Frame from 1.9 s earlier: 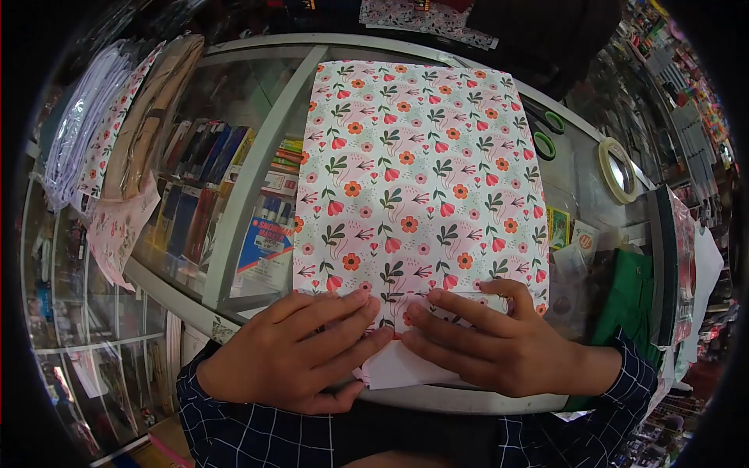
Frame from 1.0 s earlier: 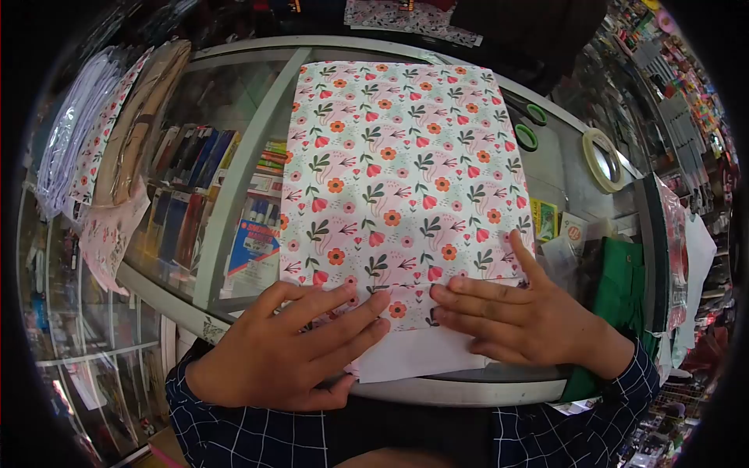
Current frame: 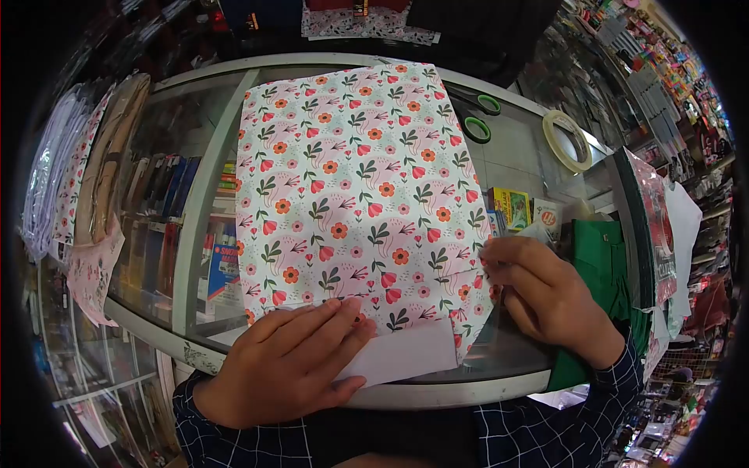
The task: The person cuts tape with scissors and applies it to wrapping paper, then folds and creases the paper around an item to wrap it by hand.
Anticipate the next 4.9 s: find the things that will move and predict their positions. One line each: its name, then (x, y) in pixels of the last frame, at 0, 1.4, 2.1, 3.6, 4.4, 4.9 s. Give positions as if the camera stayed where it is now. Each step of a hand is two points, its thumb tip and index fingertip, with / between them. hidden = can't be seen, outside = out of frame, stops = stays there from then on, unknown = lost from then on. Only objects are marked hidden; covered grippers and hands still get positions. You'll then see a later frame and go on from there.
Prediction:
floral wrapping paper: (360, 211) (349, 212) (341, 230) (369, 247) (371, 238) (361, 230)
left hand: (353, 377)/(362, 329) (361, 425)/(330, 342) (327, 387)/(300, 330) (408, 385)/(370, 344) (410, 384)/(368, 346) (419, 390)/(365, 344)
right hand: (494, 310)/(478, 266) (408, 380)/(383, 300) (375, 399)/(353, 314) (484, 342)/(476, 311) (507, 308)/(490, 286) (490, 322)/(477, 297)

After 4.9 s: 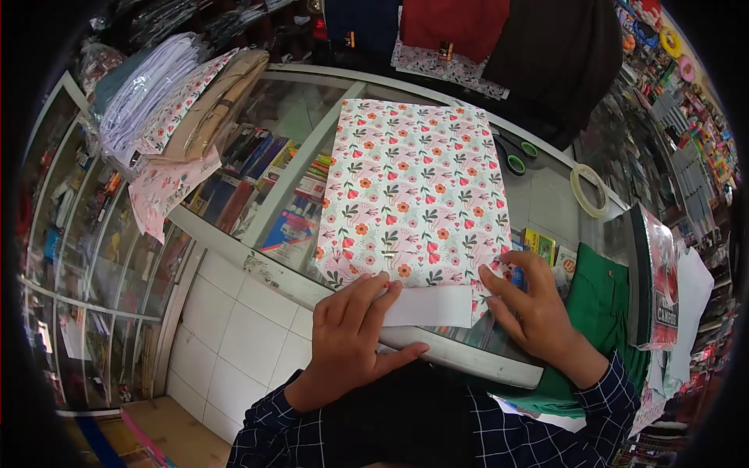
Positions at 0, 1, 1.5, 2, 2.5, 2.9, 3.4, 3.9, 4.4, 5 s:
floral wrapping paper: (415, 201) (414, 188) (409, 185) (402, 183) (402, 186) (399, 185) (400, 186) (401, 186) (403, 186) (421, 184)
left hand: (424, 345)/(394, 285) (367, 282)/(357, 274) (350, 287)/(347, 263) (309, 297)/(320, 277) (309, 299)/(330, 281) (309, 301)/(335, 272) (303, 298)/(326, 274) (317, 313)/(342, 283) (379, 338)/(387, 270) (411, 358)/(427, 283)
right hand: (493, 302)/(486, 272) (433, 289)/(439, 273) (417, 310)/(389, 280) (406, 306)/(391, 271) (408, 304)/(393, 269) (409, 304)/(392, 270) (409, 303)/(391, 269) (412, 305)/(393, 266) (442, 269)/(432, 234) (496, 305)/(493, 283)

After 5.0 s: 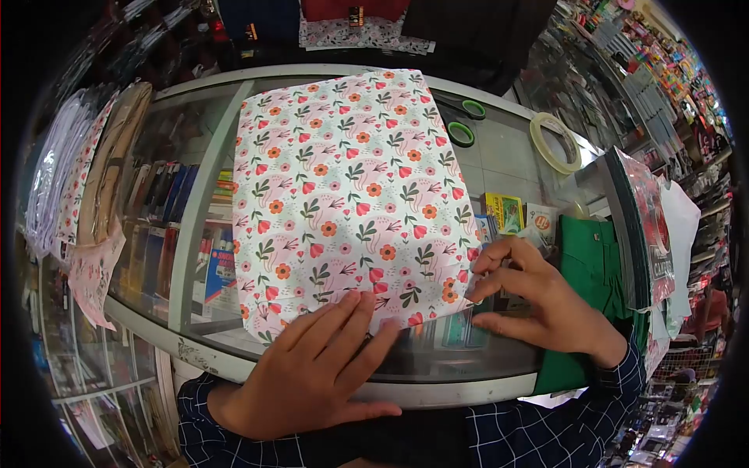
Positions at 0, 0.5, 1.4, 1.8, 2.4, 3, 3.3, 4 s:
floral wrapping paper: (349, 197) (360, 199) (362, 195) (362, 195) (361, 198) (343, 210) (339, 211) (333, 204)
left hand: (396, 411)/(388, 328) (388, 418)/(394, 316) (388, 407)/(389, 314) (387, 407)/(386, 313) (383, 406)/(398, 315) (311, 403)/(305, 336) (284, 383)/(301, 344) (226, 340)/(236, 337)
right hand: (481, 327)/(473, 302) (485, 339)/(461, 300) (499, 339)/(487, 306) (504, 329)/(470, 309) (457, 343)/(435, 289) (442, 362)/(428, 283) (444, 362)/(429, 282) (452, 361)/(429, 282)

